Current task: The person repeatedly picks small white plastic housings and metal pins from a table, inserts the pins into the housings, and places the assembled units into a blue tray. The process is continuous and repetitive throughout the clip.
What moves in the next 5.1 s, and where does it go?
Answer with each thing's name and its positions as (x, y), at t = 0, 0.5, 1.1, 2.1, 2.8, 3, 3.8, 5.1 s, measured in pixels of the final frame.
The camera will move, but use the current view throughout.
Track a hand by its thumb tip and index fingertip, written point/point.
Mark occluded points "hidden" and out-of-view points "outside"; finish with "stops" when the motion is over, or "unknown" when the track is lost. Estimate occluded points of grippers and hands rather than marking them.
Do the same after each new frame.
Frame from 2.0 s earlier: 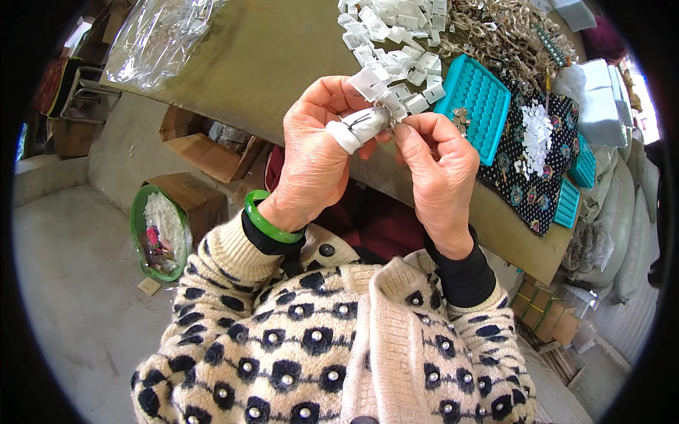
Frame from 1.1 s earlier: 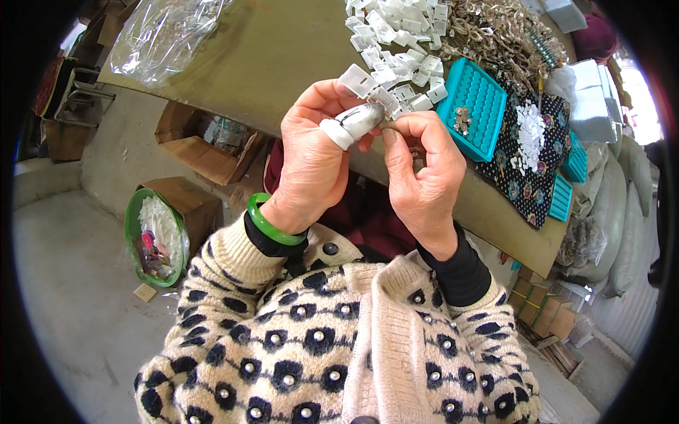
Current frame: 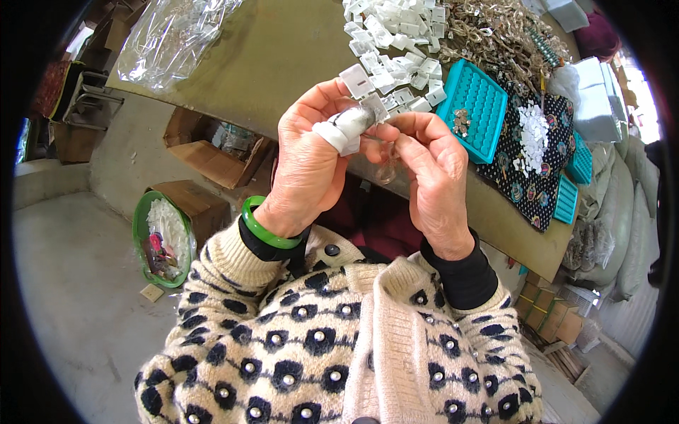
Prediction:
white hinged plastic housing: (365, 94) (401, 130) (406, 134) (422, 111) (437, 128) (429, 135) (431, 104) (440, 141)
coiled wire light string: (386, 167) (396, 177) (407, 189) (397, 164) (395, 185) (389, 192) (405, 166) (416, 196)
small metal button cell: hidden hidden hidden (461, 113) (436, 138) hidden hidden hidden
small metal button cell: hidden hidden hidden hidden hidden hidden (445, 116) (433, 151)
left hand: (362, 110)/(367, 89) (393, 154)/(397, 132) (403, 140)/(404, 134) (415, 125)/(415, 105) (429, 146)/(428, 123) (420, 149)/(417, 134) (410, 113)/(419, 102) (419, 153)/(423, 140)
right hand: (398, 134)/(389, 124) (407, 152)/(406, 140) (472, 126)/(478, 125) (468, 118)/(469, 114) (442, 143)/(446, 135) (448, 143)/(450, 137) (452, 120)/(461, 117) (441, 153)/(444, 136)

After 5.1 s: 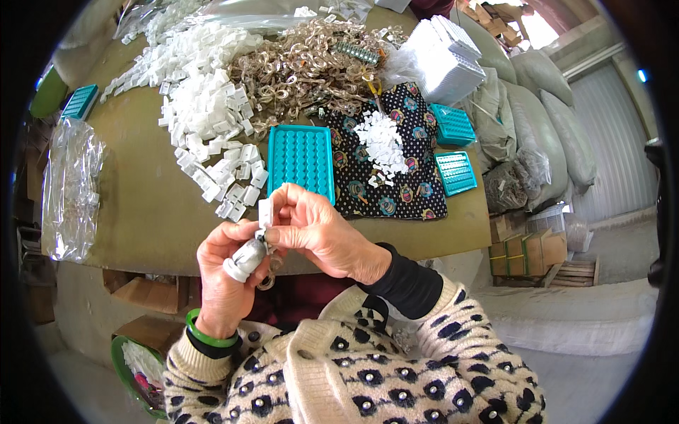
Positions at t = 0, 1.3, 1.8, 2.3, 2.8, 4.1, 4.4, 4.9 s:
white hinged plastic housing: (265, 223) (252, 234) (260, 235) (250, 234) (266, 236) (268, 243) (270, 237) (272, 237)
coiled wire light string: (268, 276) (263, 283) (271, 295) (279, 245) (275, 266) (272, 271) (273, 272) (275, 281)
small white plastic tab: hidden hidden hidden hidden hidden (362, 176) (284, 226) (272, 231)
left hand: (254, 242)/(251, 230) (237, 240)/(237, 228) (254, 237)/(252, 240) (229, 242)/(235, 222) (251, 240)/(260, 218) (251, 240)/(266, 221) (254, 234)/(269, 218) (256, 232)/(272, 223)
right hand: (266, 234)/(269, 215) (258, 238)/(249, 226) (252, 238)/(251, 222) (366, 189)/(364, 182) (377, 177)/(376, 172) (365, 176)/(360, 172) (297, 224)/(287, 222) (291, 230)/(274, 228)

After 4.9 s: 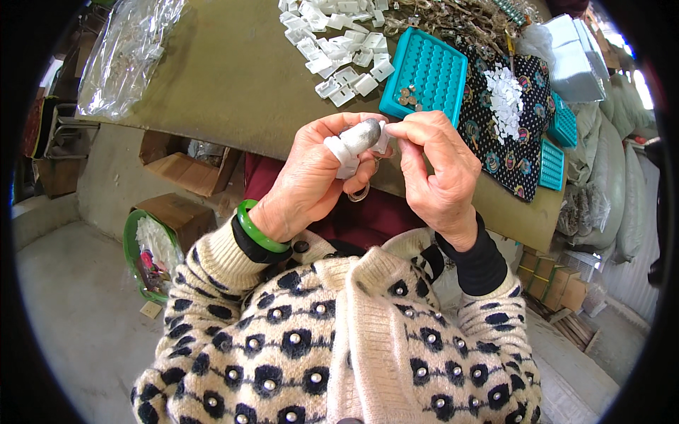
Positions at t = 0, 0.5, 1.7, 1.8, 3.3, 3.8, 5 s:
white hinged plastic housing: (381, 137) (376, 140) (365, 134) (364, 136) hidden hidden hidden
coiled wire light string: (360, 189) (357, 188) (361, 181) (365, 179) (283, 51) stops
coiled wire light string: hidden hidden hidden hidden hidden (434, 0) outside
left hand: (367, 124)/(384, 123) (365, 126)/(378, 123) (351, 121)/(368, 115) (352, 122)/(368, 117) (353, 89)/(352, 76) (356, 94)/(354, 81) (332, 57)/(337, 37)
right hand: (406, 138)/(395, 127) (396, 141)/(387, 134) (481, 116)/(480, 108) (483, 116)/(483, 108) (417, 29)/(425, 22) outside outside

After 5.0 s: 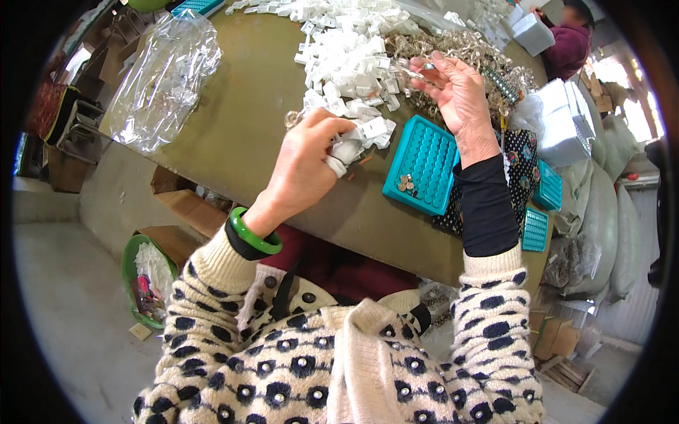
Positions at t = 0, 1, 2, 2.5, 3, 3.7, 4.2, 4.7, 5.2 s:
white hinged plastic housing: (366, 131) (329, 107) (338, 120) (348, 127) (342, 136) (327, 132) (335, 137) (328, 127) (326, 127)
coiled wire light string: (414, 72) (358, 135) (352, 159) (338, 178) (349, 153) (347, 174) (345, 188) (337, 182) (332, 191)
wire string with orange circuit board: (429, 70) (377, 176) (391, 209) (399, 215) (383, 171) (370, 170) (368, 216) (337, 223) (336, 222)
white hinged plastic housing: hidden hidden hidden hidden hidden (304, 156) (312, 176) (310, 174) (308, 172)
left hand: (349, 143)/(355, 126) (311, 120)/(324, 101) (330, 149)/(331, 124) (337, 154)/(341, 131) (334, 155)/(335, 136) (331, 146)/(317, 126) (314, 139)/(323, 137) (328, 139)/(321, 118) (323, 142)/(314, 120)
right hand: (437, 53)/(432, 59) (354, 120)/(359, 103) (359, 142)/(358, 141) (368, 146)/(362, 146) (365, 154)/(360, 146) (352, 153)/(349, 146) (349, 148)/(357, 135) (350, 150)/(359, 149) (354, 150)/(360, 150)

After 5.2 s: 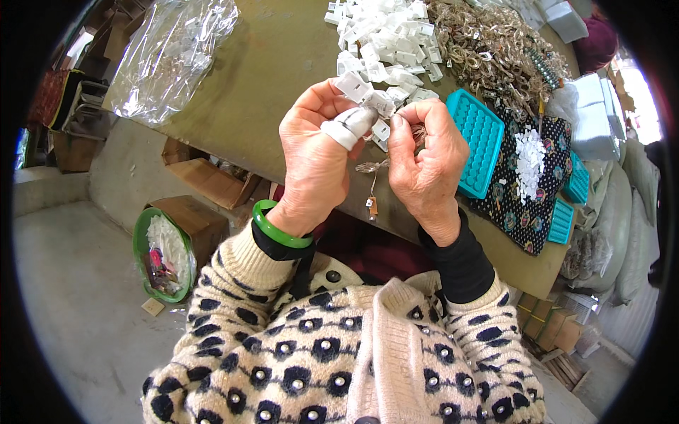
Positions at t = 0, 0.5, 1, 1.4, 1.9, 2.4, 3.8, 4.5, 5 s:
white hinged plastic housing: (367, 94) (363, 94) (346, 91) (315, 91) (364, 126) (395, 158) (413, 153) (425, 153) (428, 157)
coiled wire light string: (371, 166) (376, 164) (369, 163) (322, 168) (351, 189) hidden (387, 211) (412, 203) (414, 208)
wire string with orange circuit board: (372, 201) (371, 201) (373, 202) (366, 164) hidden hidden (399, 123) stops
white hinged plastic housing: (345, 145) (343, 142) (334, 138) (289, 150) hidden hidden (381, 190) hidden hidden
small metal button cell: hidden hidden hidden hidden hidden hidden hidden (441, 167) (427, 167)
left hand: (364, 110)/(353, 85) (352, 104)/(354, 92) (340, 101)/(346, 85) (287, 104)/(307, 79) (347, 150)/(350, 123) (378, 180)/(377, 160) (405, 156)/(410, 148) (420, 174)/(421, 149) (419, 177)/(421, 152)
right hand: (398, 122)/(406, 123) (384, 118)/(388, 124) (378, 124)/(384, 125) (375, 160)/(376, 150) (371, 146)/(361, 130) (382, 165)/(382, 154) (464, 168)/(466, 160) (445, 175)/(453, 170) (436, 170)/(438, 163)

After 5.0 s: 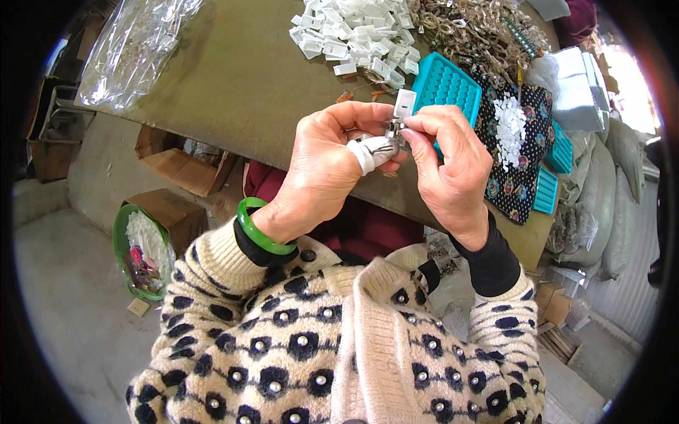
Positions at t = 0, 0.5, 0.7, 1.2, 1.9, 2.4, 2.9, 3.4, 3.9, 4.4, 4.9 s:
white hinged plastic housing: (401, 117) (387, 113) (397, 105) (401, 106) (399, 111) (393, 116) (402, 124) (400, 133) (383, 137) (388, 124) (393, 126)
white hinged plastic housing: hidden (355, 161) (355, 161) (359, 161) hidden hidden hidden (364, 172) (358, 172) (354, 169) (361, 164)
small metal button cell: hidden hidden (416, 118) (413, 116) (396, 125) hidden hidden hidden hidden hidden hidden
left hand: (392, 137)/(393, 113) (377, 122)/(384, 112) (376, 116)/(388, 101) (379, 118)/(389, 101) (376, 128)/(388, 112) (368, 126)/(381, 115) (376, 126)/(387, 114) (378, 124)/(381, 116) (364, 114)/(369, 121) (361, 114)/(386, 97) (367, 113)/(391, 107)
right hand: (411, 130)/(412, 121) (430, 125)/(432, 112) (428, 127)/(429, 117) (417, 118)/(424, 110) (398, 132)/(403, 119) (397, 116)/(394, 81) (415, 115)/(416, 103) (389, 142)/(397, 110) (376, 140)/(384, 111) (484, 152)/(486, 143) (496, 145)/(497, 142)

